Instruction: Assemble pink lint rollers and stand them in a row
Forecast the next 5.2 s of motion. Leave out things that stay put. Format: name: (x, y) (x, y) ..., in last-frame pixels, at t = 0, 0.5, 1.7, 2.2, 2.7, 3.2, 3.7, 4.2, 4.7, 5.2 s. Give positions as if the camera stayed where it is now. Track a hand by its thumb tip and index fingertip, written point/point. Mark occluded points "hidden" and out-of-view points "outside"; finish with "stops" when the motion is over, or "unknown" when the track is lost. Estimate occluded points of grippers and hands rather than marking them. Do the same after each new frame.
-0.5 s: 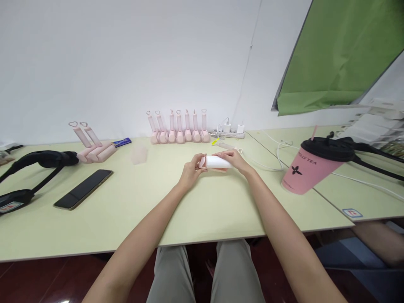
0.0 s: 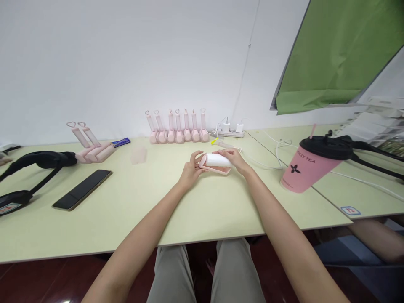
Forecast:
pink lint roller with white roll: (216, 162) (213, 160) (206, 165) (203, 166) (202, 170) (207, 169) stops
left hand: (208, 170)/(203, 152) (204, 168)/(205, 153) (212, 176)/(206, 150) (212, 170)/(204, 153) (209, 171)/(205, 159) (211, 174)/(206, 157) (212, 175)/(209, 158) (215, 178)/(208, 159) (213, 178)/(205, 160) (212, 179)/(203, 155)
right hand: (219, 151)/(213, 154) (222, 145)/(215, 147) (211, 155)/(209, 153) (210, 154)/(209, 156) (207, 154)/(206, 159) (209, 155)/(208, 158) (213, 155)/(212, 155) (210, 155)/(209, 157) (207, 155)/(207, 158) (212, 150)/(205, 157)

